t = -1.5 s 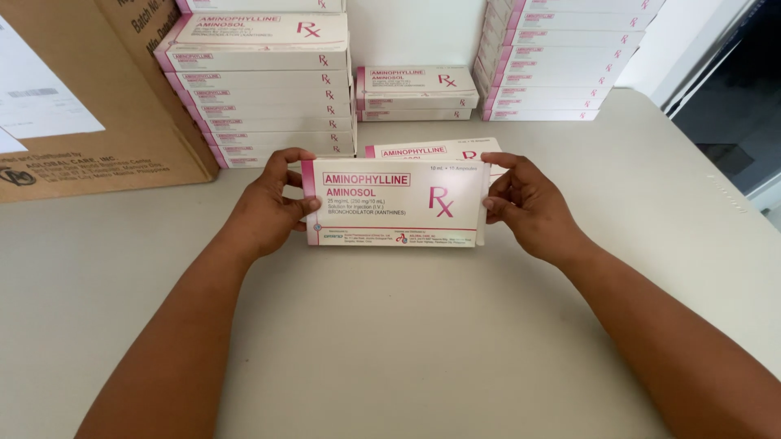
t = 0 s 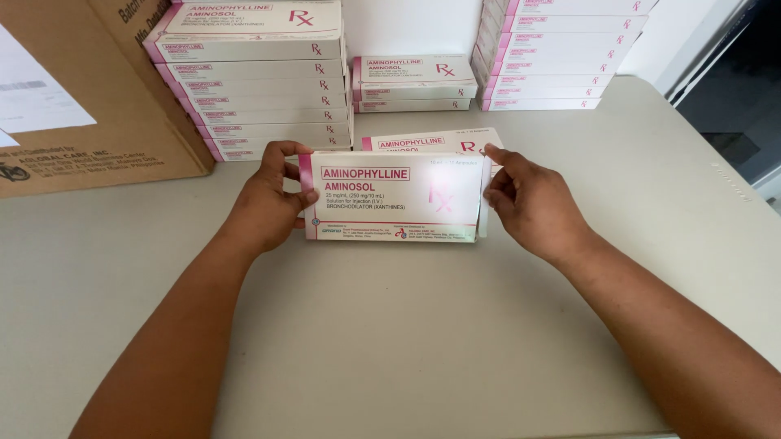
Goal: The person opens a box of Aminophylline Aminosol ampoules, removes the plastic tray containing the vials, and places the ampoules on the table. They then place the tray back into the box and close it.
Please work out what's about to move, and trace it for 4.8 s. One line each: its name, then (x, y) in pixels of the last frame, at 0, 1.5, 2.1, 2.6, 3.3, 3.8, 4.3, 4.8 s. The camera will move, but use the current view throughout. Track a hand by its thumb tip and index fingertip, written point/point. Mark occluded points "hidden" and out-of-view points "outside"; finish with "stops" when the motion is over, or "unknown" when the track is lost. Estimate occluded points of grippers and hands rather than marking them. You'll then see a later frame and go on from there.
right hand: (491, 195)/(490, 150) (497, 184)/(484, 147) (491, 185)/(480, 145) (493, 185)/(482, 148) (489, 187)/(486, 138) (481, 188)/(485, 138) (484, 187)/(488, 142) (486, 182)/(490, 171)

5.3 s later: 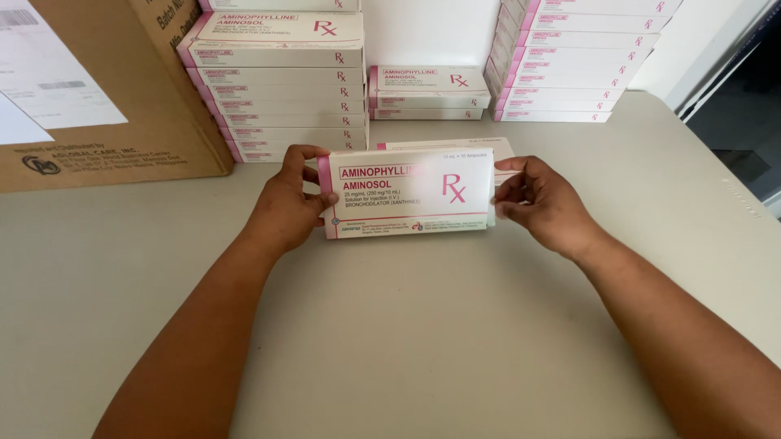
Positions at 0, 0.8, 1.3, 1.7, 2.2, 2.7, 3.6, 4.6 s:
white and pink Aminophylline box: (408, 193) (406, 192) (402, 189) (403, 190) (412, 173) (412, 165) (411, 163) (409, 185)
right hand: (502, 206)/(496, 173) (487, 225)/(496, 154) (490, 222)/(491, 153) (491, 225)/(488, 163) (506, 192)/(507, 155) (514, 182)/(514, 160) (510, 182)/(510, 163) (481, 209)/(491, 189)

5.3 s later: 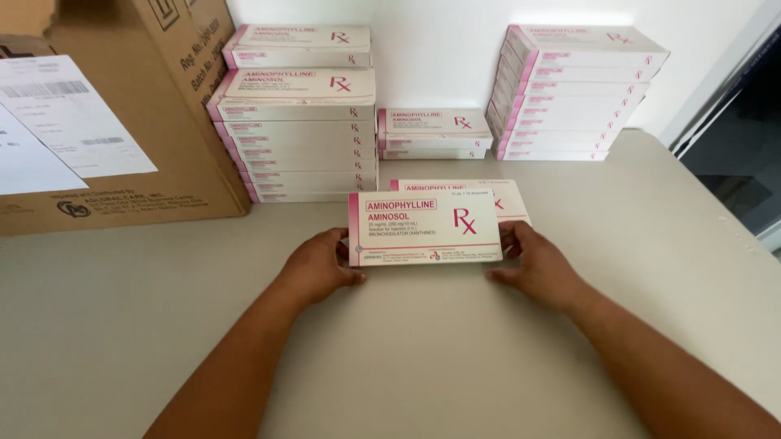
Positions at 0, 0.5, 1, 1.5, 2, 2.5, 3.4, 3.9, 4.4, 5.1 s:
white and pink Aminophylline box: (425, 227) (441, 192) (428, 147) (441, 101) (431, 91) (431, 91) (431, 119) stops
white and pink Aminophylline box: (464, 189) (464, 189) (464, 189) (464, 189) (464, 189) (464, 189) (447, 170) (419, 260) (407, 261) (400, 247)
left hand: (362, 281)/(353, 235) (376, 246)/(363, 209) (425, 195)/(383, 146) (430, 144)/(395, 99) (442, 165)/(433, 137) (433, 147)/(415, 126) (389, 165)/(362, 139) (348, 220)/(338, 203) (325, 231)/(330, 222) (342, 225)/(335, 220)
right hand: (491, 273)/(497, 236) (509, 221)/(518, 192) (488, 172)/(491, 145) (488, 136)/(507, 116) (463, 147)/(475, 149) (444, 153)/(447, 131) (512, 147)/(510, 137) (515, 235)/(509, 220) (500, 250)/(495, 239) (484, 250)/(471, 230)

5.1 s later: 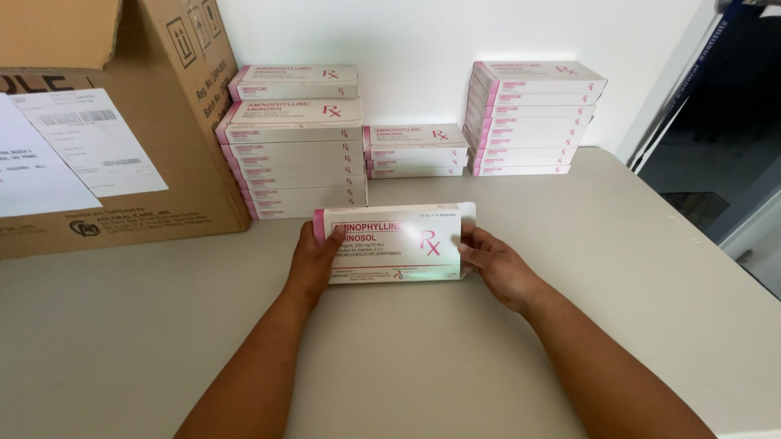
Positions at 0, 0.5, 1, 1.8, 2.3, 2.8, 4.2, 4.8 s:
white and pink Aminophylline box: (390, 244) (386, 243) (322, 230) (397, 217) stops
clear plastic tray of ampoules: (467, 244) (467, 249) (498, 209) (431, 236) (435, 236) (432, 237) (424, 243) (422, 245)
left hand: (341, 226)/(335, 224) (324, 220)/(328, 220) (263, 216)/(261, 220) (363, 232)/(378, 231) (369, 254)/(372, 222) (369, 252)/(372, 222) (389, 261)/(366, 220) (385, 261)/(360, 220)
right hand: (460, 243)/(450, 230) (467, 237)/(455, 234) (572, 203)/(552, 204) (505, 216)/(481, 217) (505, 215)/(483, 219) (505, 215)/(480, 219) (491, 222)/(468, 225) (498, 220)/(468, 222)

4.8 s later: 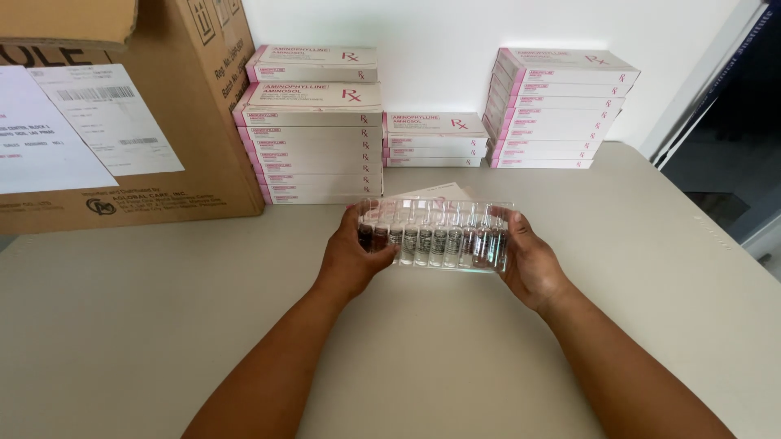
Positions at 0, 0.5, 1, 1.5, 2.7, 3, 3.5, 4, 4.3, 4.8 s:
left hand: (398, 250)/(372, 206) (398, 249)/(370, 203) (401, 250)/(374, 211) (405, 249)/(364, 202) (363, 212)/(379, 207) (360, 207)/(379, 207) (360, 212)/(386, 211) (377, 232)/(374, 210) (375, 223)/(375, 210) (368, 214)/(381, 212)
right hand: (519, 210)/(486, 211) (522, 207)/(479, 213) (519, 211)/(479, 221) (522, 209)/(479, 221) (506, 232)/(485, 209) (495, 237)/(483, 210) (484, 235)/(514, 183) (489, 242)/(500, 179) (497, 240)/(500, 184) (483, 242)/(512, 182)

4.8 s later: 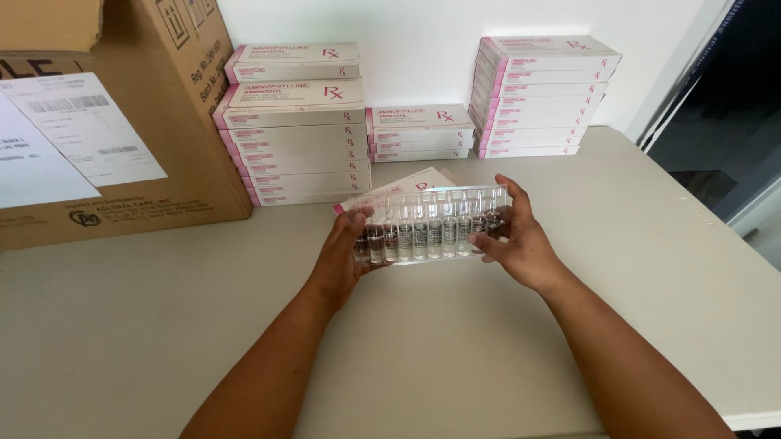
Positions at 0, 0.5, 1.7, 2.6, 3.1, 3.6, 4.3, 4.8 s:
clear plastic tray of ampoules: (428, 224) (435, 226) (451, 242) (463, 248) (449, 248) (433, 238) stops
left hand: (358, 214)/(371, 211) (375, 224)/(385, 217) (402, 240)/(406, 224) (405, 241)/(420, 231) (400, 239)/(409, 231) (386, 228)/(387, 220) (392, 245)/(385, 214) (380, 244)/(380, 204)
right hand: (474, 238)/(501, 176) (469, 235)/(517, 169) (440, 254)/(510, 174) (417, 272)/(461, 185) (421, 276)/(456, 192) (465, 222)/(488, 181) (474, 216)/(498, 181) (475, 213)/(501, 178)

